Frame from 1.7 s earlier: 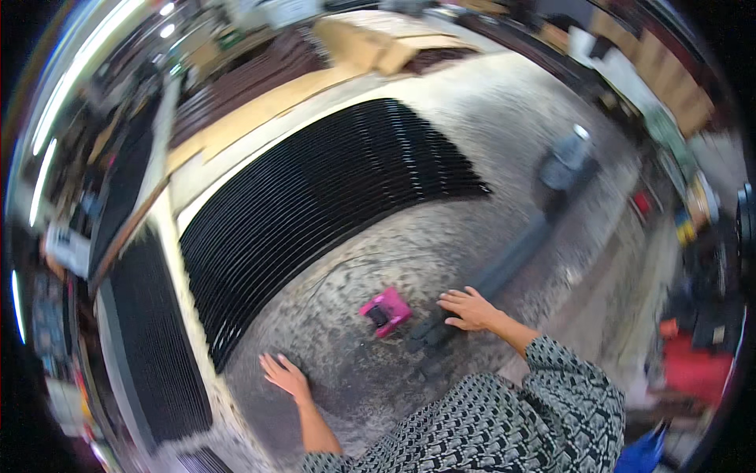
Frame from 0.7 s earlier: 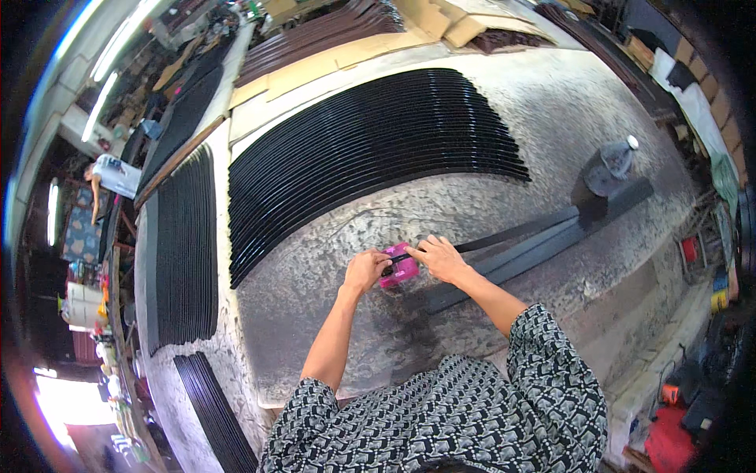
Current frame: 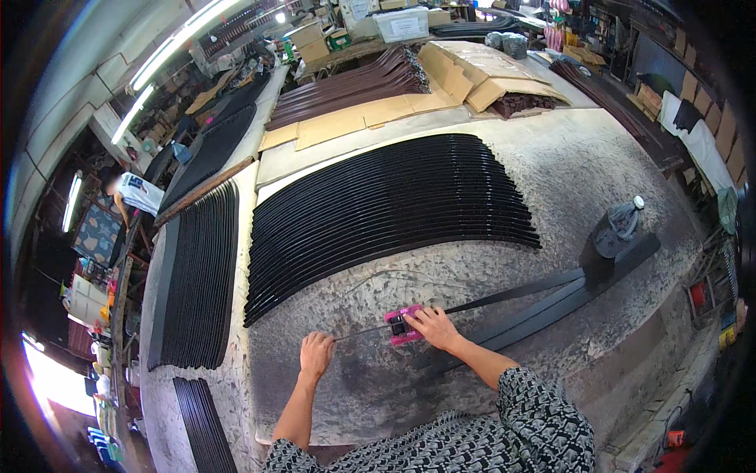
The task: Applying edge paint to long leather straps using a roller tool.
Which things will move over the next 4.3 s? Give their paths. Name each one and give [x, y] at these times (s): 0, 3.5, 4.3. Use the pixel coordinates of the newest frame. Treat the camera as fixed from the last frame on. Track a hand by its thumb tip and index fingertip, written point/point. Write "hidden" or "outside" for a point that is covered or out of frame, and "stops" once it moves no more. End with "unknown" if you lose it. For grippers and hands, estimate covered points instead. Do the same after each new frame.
long black leather strap: [506, 294] [547, 273] [398, 321]
left hand: [338, 344]/[338, 338] [389, 320]/[389, 314] [263, 371]/[264, 367]
right hand: [421, 325]/[408, 313] [696, 228]/[688, 207] [563, 269]/[554, 258]

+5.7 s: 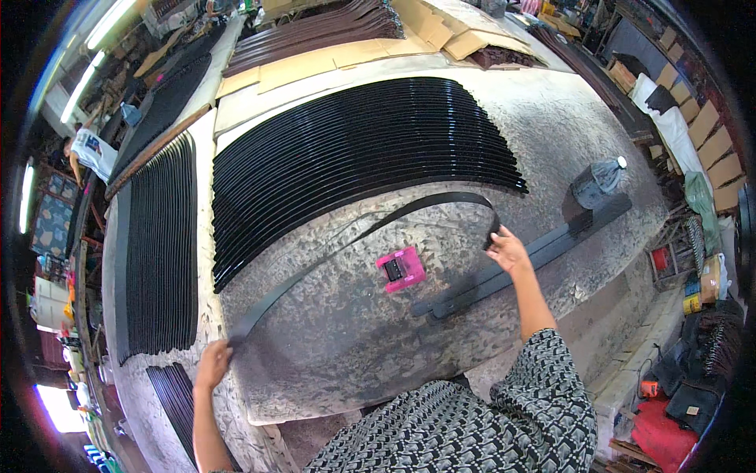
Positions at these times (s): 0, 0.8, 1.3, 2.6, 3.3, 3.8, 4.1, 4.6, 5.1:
long black leather strap: [366, 232] [359, 231] [353, 235] [354, 219] [373, 204] [367, 212] [378, 208] [385, 203] [392, 200]
left hand: [228, 350]/[226, 342] [257, 341]/[258, 339] [279, 333]/[274, 329] [355, 252]/[346, 233] [345, 250]/[335, 234] [355, 243]/[348, 227] [356, 242]/[349, 227] [352, 242]/[345, 227] [346, 243]/[341, 227]
right hand: [493, 236]/[496, 224] [493, 203]/[504, 212] [383, 207]/[384, 203] [418, 227]/[417, 210] [476, 201]/[481, 185] [488, 202]/[490, 187] [417, 224]/[417, 207] [483, 216]/[489, 203] [520, 212]/[538, 210]

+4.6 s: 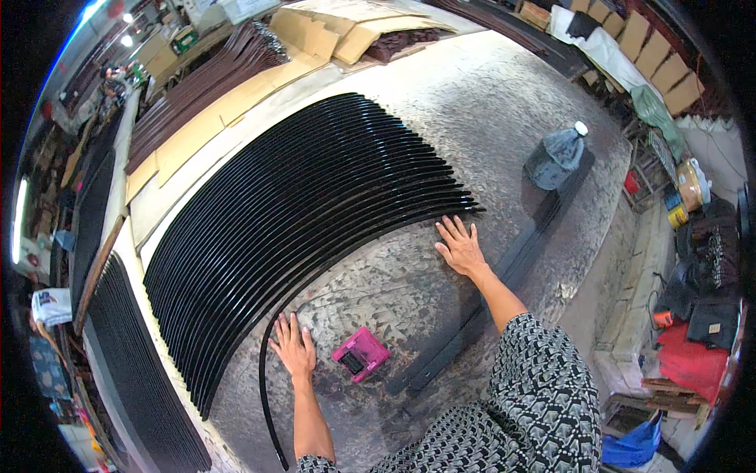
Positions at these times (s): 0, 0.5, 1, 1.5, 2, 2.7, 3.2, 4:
long black leather strap: [325, 267] [335, 261] [333, 262] [303, 282] [274, 310] [257, 327] [289, 300] [289, 300]
left hand: [306, 329]/[292, 315] [301, 331]/[289, 315] [300, 331]/[287, 316] [294, 373]/[276, 368] [279, 371]/[259, 363] [241, 403]/[223, 400] [230, 402]/[215, 405] [375, 422]/[365, 413]
right hand: [437, 245]/[439, 224] [478, 222]/[499, 209] [471, 219]/[492, 210] [399, 255]/[409, 237] [290, 351]/[272, 334] [291, 346]/[277, 328] [301, 412]/[286, 386] [428, 355]/[423, 340]

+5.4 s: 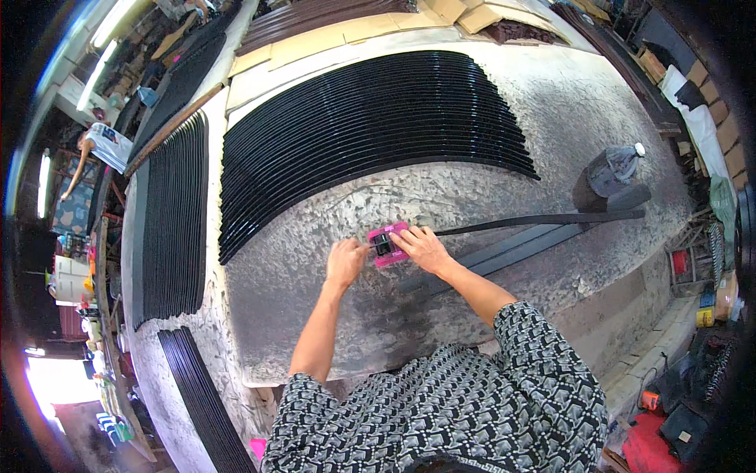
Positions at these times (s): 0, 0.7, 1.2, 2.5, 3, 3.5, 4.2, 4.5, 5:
long black leather strap: [520, 220] [458, 228] [337, 263] [492, 151] [554, 143] [540, 199] [387, 244] [313, 270] [226, 308]
left hand: [365, 253]/[365, 251] [339, 267]/[338, 260] [227, 327]/[224, 322] [301, 273]/[296, 272] [419, 205]/[410, 201] [382, 241]/[381, 234] [251, 311]/[249, 308] [202, 338]/[200, 335] [139, 373]/[136, 369]

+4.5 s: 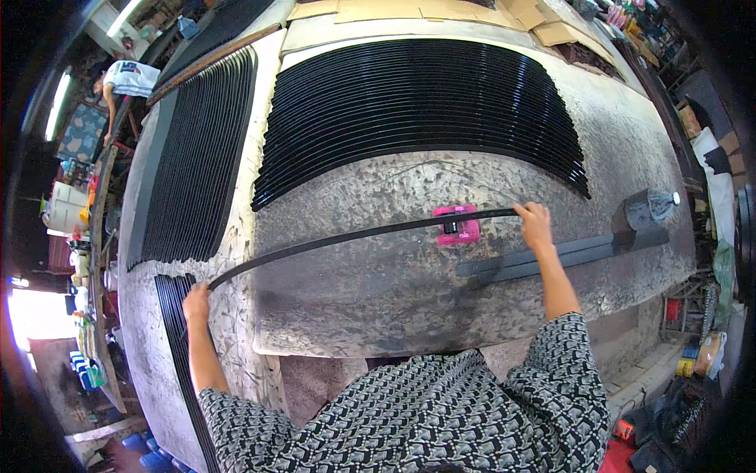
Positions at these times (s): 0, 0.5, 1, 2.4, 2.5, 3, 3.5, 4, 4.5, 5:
long black leather strap: [358, 234] [258, 258] [412, 186] [410, 174] [411, 172] [433, 163] [440, 161] [437, 161] [422, 165] [428, 181]
left hand: [208, 291]/[205, 286] [125, 321]/[122, 316] [238, 286]/[236, 276] [396, 203]/[393, 185] [396, 201]/[394, 183] [391, 196]/[389, 179] [362, 226]/[352, 211] [343, 244]/[332, 230] [334, 245]/[321, 234] [356, 221]/[348, 204]
right hand: [526, 217]/[514, 206] [420, 240]/[403, 226] [533, 233]/[532, 221] [487, 199]/[486, 182] [491, 196]/[491, 180] [539, 202]/[544, 190] [575, 213]/[586, 210] [574, 207]/[591, 210] [521, 188]/[532, 181] [395, 211]/[390, 186]

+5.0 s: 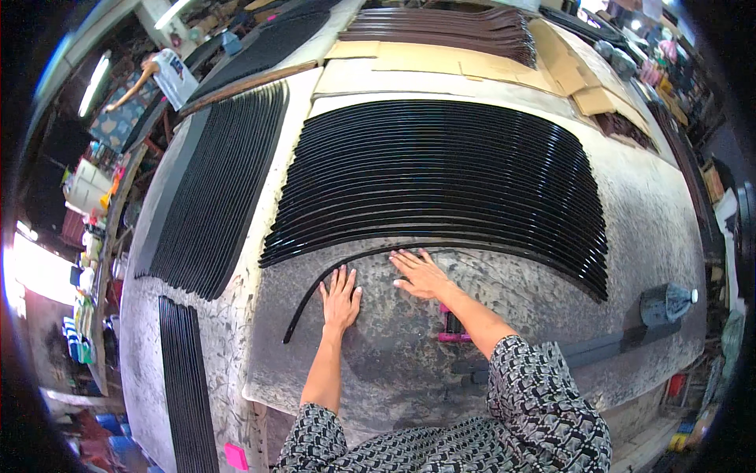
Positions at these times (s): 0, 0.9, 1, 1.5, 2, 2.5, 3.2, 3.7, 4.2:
long black leather strap: hidden [558, 361] [558, 361] [581, 374] [598, 373] [558, 362] [523, 346] [462, 343] [290, 358]
left hand: [357, 289]/[351, 270] [304, 286]/[293, 272] [313, 290]/[302, 275] [448, 379]/[451, 365] [459, 350]/[458, 344] [448, 318]/[451, 312] [434, 323]/[439, 314] [310, 320]/[310, 312] [176, 327]/[174, 323]
right hand: [395, 284]/[392, 257] [377, 344]/[376, 321] [389, 360]/[386, 339] [494, 377]/[492, 364] [482, 357]/[477, 339] [480, 325]/[468, 308] [465, 323]/[453, 309] [472, 321]/[461, 306] [477, 325]/[465, 310]

